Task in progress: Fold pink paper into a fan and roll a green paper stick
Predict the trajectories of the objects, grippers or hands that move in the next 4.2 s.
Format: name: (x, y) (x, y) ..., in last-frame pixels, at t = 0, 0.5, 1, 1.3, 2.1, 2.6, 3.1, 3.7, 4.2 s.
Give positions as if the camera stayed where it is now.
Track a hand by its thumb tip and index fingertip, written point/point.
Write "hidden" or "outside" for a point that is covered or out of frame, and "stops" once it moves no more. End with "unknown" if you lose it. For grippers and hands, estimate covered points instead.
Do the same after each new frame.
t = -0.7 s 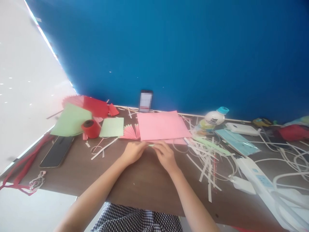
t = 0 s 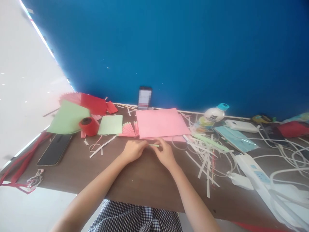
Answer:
rolled green paper stick: (151, 146) (150, 146) (149, 151) (151, 152) (159, 156) (173, 150) (164, 138) (164, 142) (163, 140)
thin white and blue ring: (180, 143) (180, 143) (180, 143) (180, 143) hidden hidden (184, 146) (172, 151) (171, 152)
left hand: (144, 146)/(147, 146) (151, 146)/(149, 150) (153, 149)/(153, 154) (154, 151)/(157, 155) (158, 166)/(160, 155) (166, 168)/(170, 160) (164, 152)/(166, 142) (165, 152)/(168, 146) (165, 149)/(167, 145)
right hand: (153, 145)/(151, 144) (155, 142)/(155, 147) (161, 139)/(163, 149) (164, 138)/(166, 149) (167, 136)/(171, 147) (190, 134)/(182, 142) (183, 147)/(179, 147) (185, 150)/(181, 148) (180, 152)/(179, 147)

